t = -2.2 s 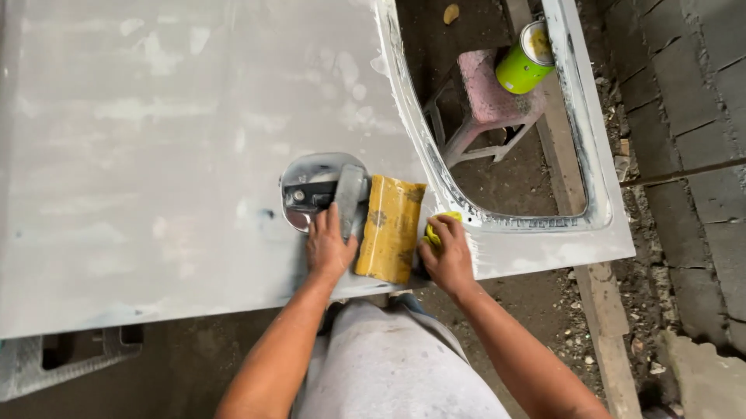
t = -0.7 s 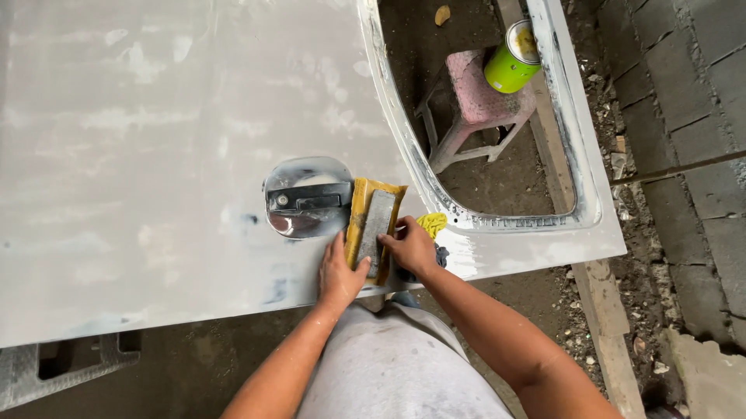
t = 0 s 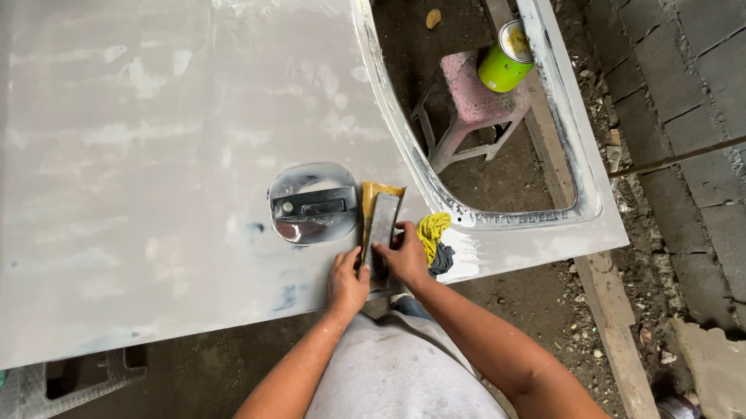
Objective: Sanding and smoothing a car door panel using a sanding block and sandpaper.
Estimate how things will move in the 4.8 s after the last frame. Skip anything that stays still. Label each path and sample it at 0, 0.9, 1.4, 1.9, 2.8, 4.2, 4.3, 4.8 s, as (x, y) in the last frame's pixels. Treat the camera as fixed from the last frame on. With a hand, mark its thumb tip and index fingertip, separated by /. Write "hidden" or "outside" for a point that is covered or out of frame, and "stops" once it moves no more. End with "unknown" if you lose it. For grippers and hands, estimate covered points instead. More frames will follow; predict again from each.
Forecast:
gray sanding block: (381, 228) (386, 224) (382, 222) (385, 232) (379, 233) (392, 218) (403, 205) (507, 187)
yellow-backed sandpaper sheet: (378, 225) (382, 224) (381, 222) (384, 229) (381, 231) (387, 218) (397, 206) (500, 188)
yellow and gray rag: (436, 242) (436, 242) (436, 242) (436, 242) (436, 242) (436, 242) (436, 242) (450, 219)
left hand: (365, 268)/(358, 247) (369, 279)/(372, 253) (373, 245)/(368, 241) (377, 251)/(368, 227) (374, 251)/(363, 226) (377, 314)/(375, 305) (392, 300)/(397, 282) (480, 268)/(495, 247)
right hand: (376, 244)/(397, 228) (379, 242)/(396, 221) (378, 244)/(391, 219) (393, 232)/(400, 217) (393, 218)/(393, 219) (380, 229)/(403, 205) (390, 220)/(413, 198) (491, 197)/(515, 178)

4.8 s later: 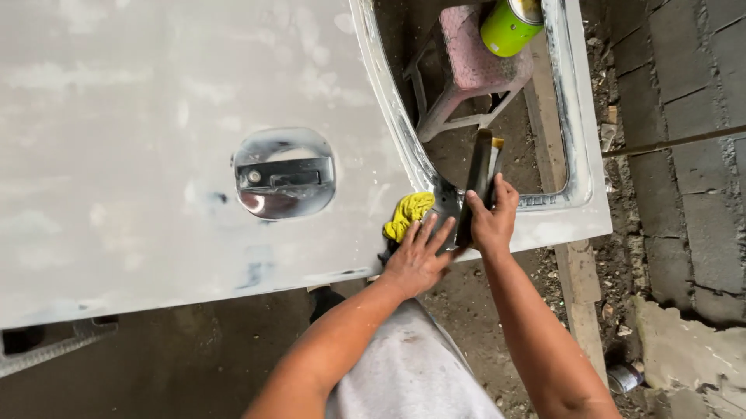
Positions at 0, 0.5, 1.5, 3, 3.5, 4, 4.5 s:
gray sanding block: (487, 184) (428, 192) (280, 261) (166, 119) (171, 211) (180, 237) (170, 55)
yellow-backed sandpaper sheet: (480, 184) (425, 193) (277, 261) (164, 119) (169, 211) (178, 235) (166, 54)
yellow and gray rag: (415, 221) (285, 256) (33, 283) (18, 232) (19, 219) (39, 153) (37, 134)
left hand: (446, 268)/(464, 250) (312, 272)/(300, 244) (88, 270)/(61, 248) (107, 235)/(82, 209) (113, 221)/(89, 195) (122, 167)/(99, 141) (124, 166)/(104, 140)
right hand: (469, 193)/(497, 174) (420, 207)/(438, 177) (287, 285)/(287, 256) (167, 145)/(163, 110) (195, 235)/(167, 201) (197, 255)/(175, 218) (177, 78)/(169, 42)

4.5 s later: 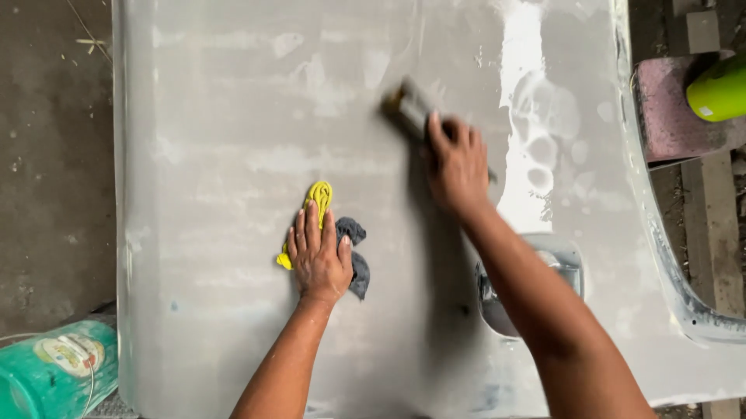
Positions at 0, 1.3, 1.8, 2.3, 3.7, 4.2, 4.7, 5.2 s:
gray sanding block: (427, 128) (467, 43) (433, 200) (415, 246) (407, 253) (441, 175) outside (482, 413)
yellow-backed sandpaper sheet: (423, 126) (463, 43) (430, 200) (411, 246) (403, 253) (437, 174) outside (475, 410)
yellow and gray rag: (326, 239) (325, 235) (324, 230) (325, 233) (320, 237) (323, 328) (290, 338) (411, 354)
left hand: (346, 240)/(328, 209) (349, 235)/(329, 203) (347, 229)/(327, 198) (348, 232)/(329, 202) (342, 239)/(323, 210) (338, 355)/(327, 322) (301, 366)/(292, 338) (417, 393)/(427, 364)
right hand: (426, 152)/(433, 114) (461, 64)/(472, 28) (467, 225)/(438, 189) (444, 268)/(420, 234) (438, 281)/(411, 243) (436, 198)/(448, 163) outside outside/(494, 398)

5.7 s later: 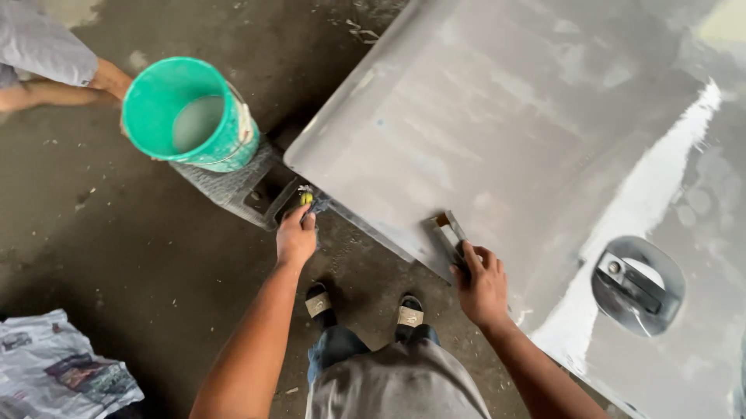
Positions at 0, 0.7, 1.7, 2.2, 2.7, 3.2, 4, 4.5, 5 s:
gray sanding block: (456, 248) (376, 154) (191, 108) (174, 94) (177, 98) (184, 96) (184, 93) (187, 96) (184, 103)
yellow-backed sandpaper sheet: (452, 246) (373, 154) (191, 106) (174, 93) (177, 97) (184, 94) (184, 92) (187, 94) (184, 101)
yellow and gray rag: (308, 204) (203, 249) (173, 93) (233, 111) (227, 120) (199, 96) (190, 81) (197, 80) (209, 98)
left hand: (314, 216)/(310, 205) (183, 223)/(190, 221) (179, 103)/(195, 111) (166, 93)/(180, 97) (168, 98)/(181, 104) (167, 91)/(185, 98) (179, 98)/(186, 101) (181, 99)/(191, 103) (174, 96)/(190, 101)
right hand: (456, 267)/(468, 241) (369, 176)/(384, 155) (207, 104)/(198, 116) (226, 118)/(225, 106) (230, 130)/(233, 129) (186, 97)/(195, 103) (168, 79)/(184, 92) (173, 81)/(190, 94) (199, 98)/(213, 104)

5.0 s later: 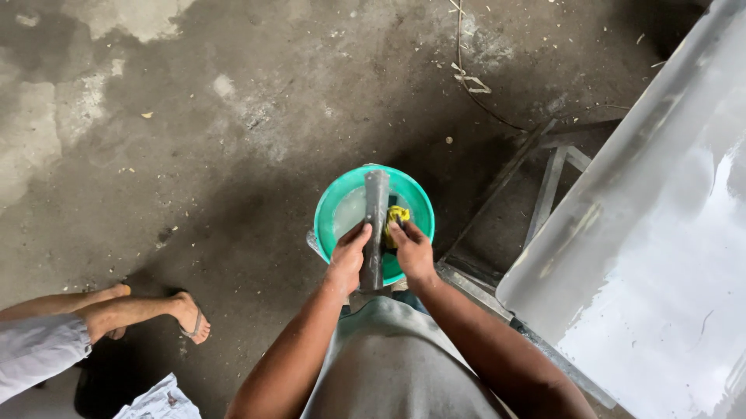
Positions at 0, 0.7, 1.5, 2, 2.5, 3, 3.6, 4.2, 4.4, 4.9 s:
gray sanding block: (374, 230) (380, 233) (347, 245) (326, 241) (398, 240) (481, 267) (555, 273) (570, 255) (551, 252) (532, 237)
yellow-backed sandpaper sheet: (374, 228) (380, 231) (347, 243) (326, 239) (398, 240) (483, 265) (556, 271) (571, 253) (552, 250) (532, 235)
yellow and gray rag: (397, 220) (396, 175) (392, 210) (357, 231) (411, 217) (630, 334) outside (734, 389) (744, 361) (571, 226)
left hand: (369, 227)/(374, 221) (368, 225)/(374, 232) (338, 234)/(345, 240) (315, 238)/(330, 235) (391, 230)/(404, 230) (481, 259)/(478, 263) (559, 284)/(545, 267) (573, 267)/(559, 248) (561, 254)/(542, 245) (534, 233)/(531, 239)
right hand: (392, 224)/(396, 222) (397, 171)/(404, 177) (378, 248)/(376, 246) (352, 253)/(357, 240) (411, 218)/(417, 213) (657, 329)/(673, 334) (719, 314)/outside (727, 379)/outside (712, 330)/outside (573, 256)/(570, 232)

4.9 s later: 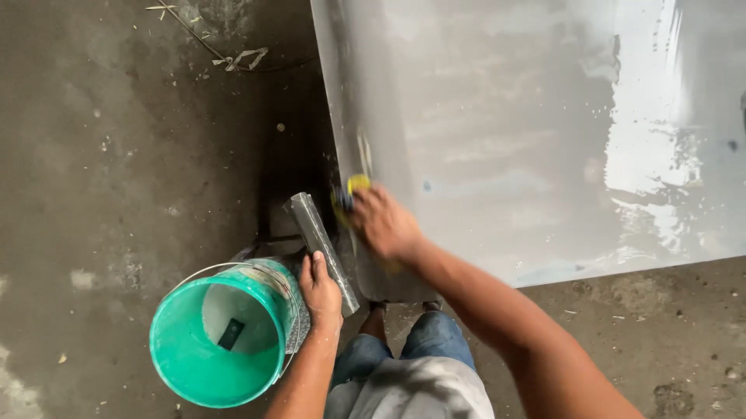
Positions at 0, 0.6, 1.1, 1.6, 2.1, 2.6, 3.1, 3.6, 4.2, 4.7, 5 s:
gray sanding block: (322, 254) (316, 259) (399, 232) (542, 244) (626, 125) (642, 37) (584, 157) (572, 167) (680, 16) (668, 128) (706, 33)
yellow-backed sandpaper sheet: (321, 251) (315, 256) (402, 228) (549, 242) (632, 121) (649, 37) (591, 155) (578, 163) (689, 14) (675, 127) (713, 32)
yellow and gray rag: (353, 198) (366, 155) (522, 226) (681, 203) (672, 200) (641, 158) (630, 214) (678, 29) outside outside outside
left hand: (316, 254)/(328, 251) (313, 262)/(319, 267) (393, 252)/(387, 222) (522, 262)/(549, 244) (614, 149)/(641, 116) (628, 69)/(652, 32) (577, 180)/(597, 149) (570, 197)/(579, 165) (664, 50)/(690, 13) (644, 146)/(680, 126) (685, 60)/(714, 30)
right hand: (366, 236)/(350, 212) (343, 205)/(342, 165) (504, 228)/(522, 204) (663, 192)/(696, 174) (649, 196)/(678, 173) (617, 165)/(631, 132) (611, 242)/(609, 209) (668, 40)/(685, 3) (724, 184)/outside (724, 191)/outside (722, 191)/outside

